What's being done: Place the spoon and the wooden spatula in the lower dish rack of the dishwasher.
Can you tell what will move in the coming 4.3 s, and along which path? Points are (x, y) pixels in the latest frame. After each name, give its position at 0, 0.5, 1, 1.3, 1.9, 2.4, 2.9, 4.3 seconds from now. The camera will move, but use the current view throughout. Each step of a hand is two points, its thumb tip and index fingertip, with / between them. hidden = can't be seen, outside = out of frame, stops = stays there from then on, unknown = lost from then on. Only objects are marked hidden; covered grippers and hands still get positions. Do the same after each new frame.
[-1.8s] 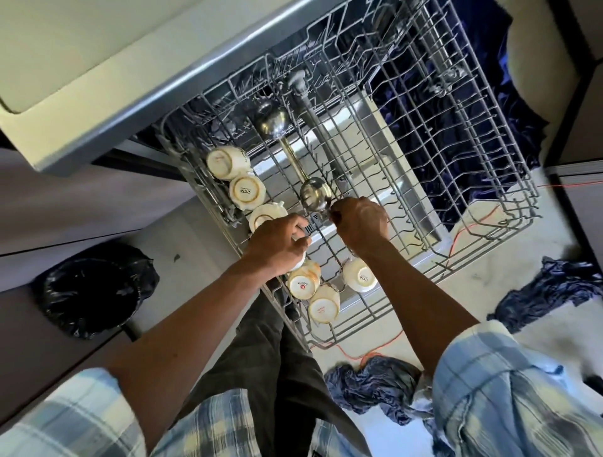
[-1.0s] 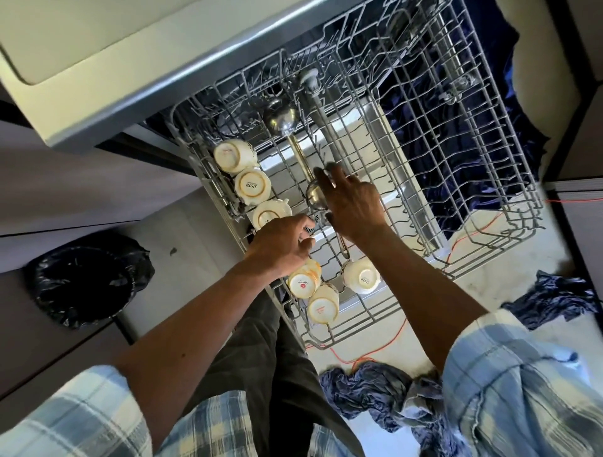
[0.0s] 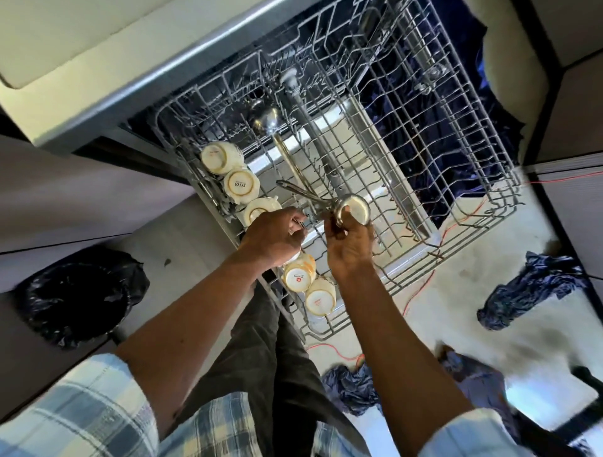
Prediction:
short steel ladle spoon: (341, 207) (335, 216) (345, 223) (333, 232) (329, 231) (331, 227) (337, 227) hidden
left hand: (306, 230)/(304, 217) (305, 232)/(305, 219) (305, 231)/(305, 220) (307, 233)/(305, 220) (308, 231)/(305, 217) (309, 232)/(307, 218) (310, 229)/(307, 218) outside
right hand: (334, 213)/(350, 209) (333, 219)/(324, 223) (333, 227)/(339, 227) (329, 238)/(320, 237) (342, 237)/(345, 237) (326, 222)/(351, 223) (330, 231)/(366, 218) outside

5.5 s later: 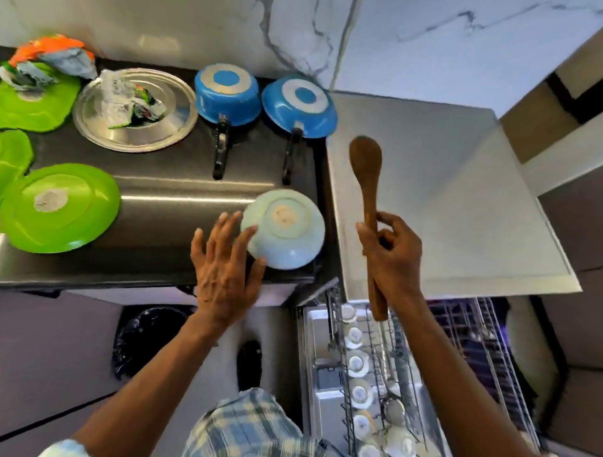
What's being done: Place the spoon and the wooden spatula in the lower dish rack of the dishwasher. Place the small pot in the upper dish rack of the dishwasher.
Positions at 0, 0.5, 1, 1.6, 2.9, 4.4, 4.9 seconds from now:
wooden spatula: (371, 221) (473, 411) (427, 342) (454, 352) stops
blue frying pan: (300, 110) (300, 110) (300, 110) (300, 110) (294, 105) (469, 390) (453, 345)
left hand: (261, 252)/(250, 226) (407, 308)/(415, 262) (397, 301)/(416, 257) (400, 301)/(420, 257) (228, 192)/(201, 163) (426, 314)/(460, 284) (438, 310)/(456, 277)
right hand: (360, 223)/(370, 215) (455, 417)/(464, 412) (419, 348)/(421, 352) (460, 344)/(459, 337) (278, 139)/(291, 148) (457, 424)/(449, 430) unknown

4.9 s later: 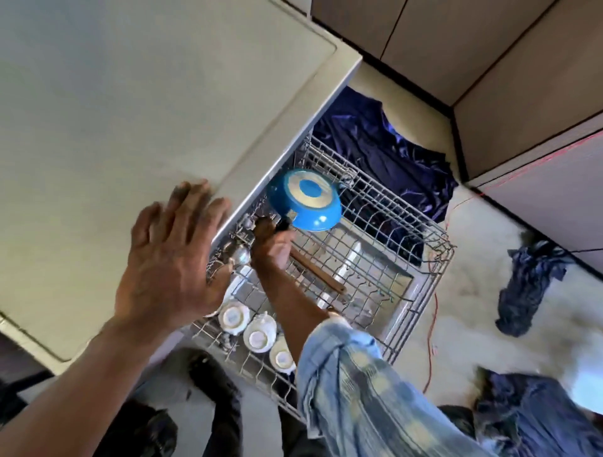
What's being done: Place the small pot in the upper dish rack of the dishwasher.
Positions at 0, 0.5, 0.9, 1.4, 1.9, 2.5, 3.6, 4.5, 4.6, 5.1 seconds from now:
blue frying pan: (319, 231) (298, 199) stops
small blue saucepan: outside outside outside outside outside outside (290, 291) (359, 229) stops
left hand: (228, 258)/(213, 196) (224, 262)/(214, 194) (231, 265)/(216, 195) outside outside outside (148, 303)/(135, 234) (204, 263)/(216, 200) (204, 264)/(217, 200) (205, 267)/(212, 203)

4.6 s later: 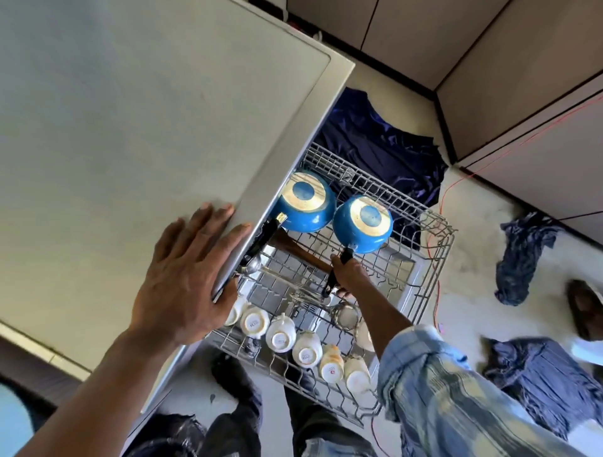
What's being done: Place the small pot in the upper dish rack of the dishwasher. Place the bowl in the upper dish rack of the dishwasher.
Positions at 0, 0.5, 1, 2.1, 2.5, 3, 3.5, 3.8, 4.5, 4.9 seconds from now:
pale blue bowl: (11, 419) (11, 419) (11, 419) (191, 352) (394, 334) (377, 285) (369, 285) (367, 284) (228, 205) (228, 205)
upper dish rack: (327, 279) (327, 279) (327, 279) (327, 279) (327, 279) (327, 279) (327, 279) (327, 279) (325, 266) (290, 250)
left hand: (232, 280)/(237, 219) (234, 283)/(234, 223) (29, 318)/(14, 277) outside/(31, 395) (317, 372)/(311, 334) (336, 356)/(314, 341) (333, 358)/(317, 340) (340, 361)/(320, 344) unknown
right hand: (333, 255)/(340, 270) (316, 263)/(338, 246) (129, 378)/(134, 375) (152, 423)/(185, 367) (425, 339)/(422, 340) (395, 279)/(408, 267) (386, 276)/(386, 258) (397, 273)/(406, 255) (427, 295)/(422, 290) (388, 274)/(383, 275)

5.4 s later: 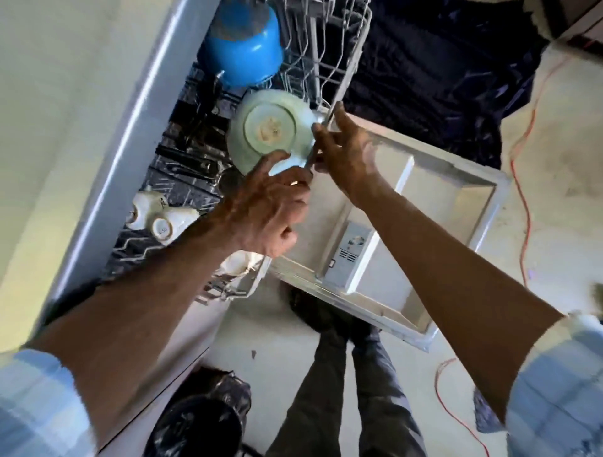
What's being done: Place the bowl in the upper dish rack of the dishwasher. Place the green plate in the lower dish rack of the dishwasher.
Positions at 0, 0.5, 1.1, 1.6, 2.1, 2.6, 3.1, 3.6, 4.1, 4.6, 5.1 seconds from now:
upper dish rack: (226, 146) (209, 145) (206, 169) stops
lower dish rack: hidden (274, 145) (274, 145) (262, 179) (324, 207) (365, 224) (337, 209) stops
left hand: (286, 217)/(287, 214) (249, 194)/(242, 175) (287, 207)/(255, 198) (269, 187)/(276, 193) (364, 231)/(370, 244) (431, 262)/(442, 273) (458, 263)/(439, 257) outside unknown
right hand: (314, 122)/(337, 104) (253, 133)/(251, 104) (311, 188)/(299, 163) (284, 163)/(283, 160) (378, 198)/(380, 200) (449, 228)/(448, 227) (469, 240)/(475, 215) (524, 406)/(481, 372) outside outside outside

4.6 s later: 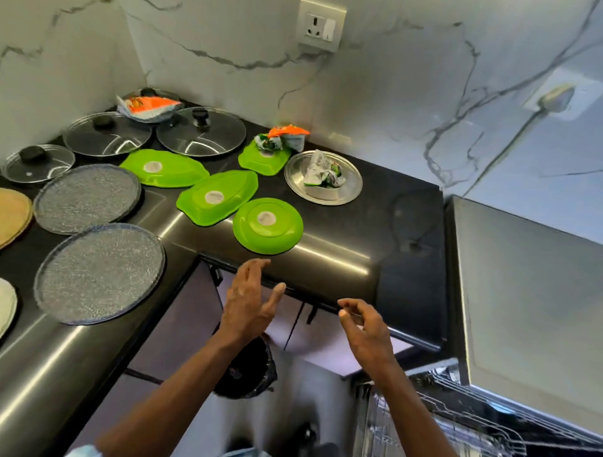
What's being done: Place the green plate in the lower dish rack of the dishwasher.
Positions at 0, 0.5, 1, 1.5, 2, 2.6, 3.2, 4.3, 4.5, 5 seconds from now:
round green plate: (268, 225) (268, 225) (272, 219) (290, 217) (350, 285) outside (412, 428) (410, 421) (410, 421) hidden
left hand: (282, 284)/(268, 264) (270, 236)/(234, 219) (273, 236)/(233, 215) (266, 234)/(244, 221) (301, 280)/(298, 256) (393, 448)/(380, 423) (385, 455)/(371, 431) (370, 394)/(368, 370) (326, 333)/(325, 314) (212, 239)/(190, 222)
right hand: (341, 314)/(337, 305) (305, 231)/(309, 227) (281, 210)/(283, 211) (300, 208)/(302, 210) (365, 286)/(377, 295) outside (416, 434)/(421, 432) (396, 429)/(402, 412) (370, 369)/(367, 358) (260, 238)/(264, 234)

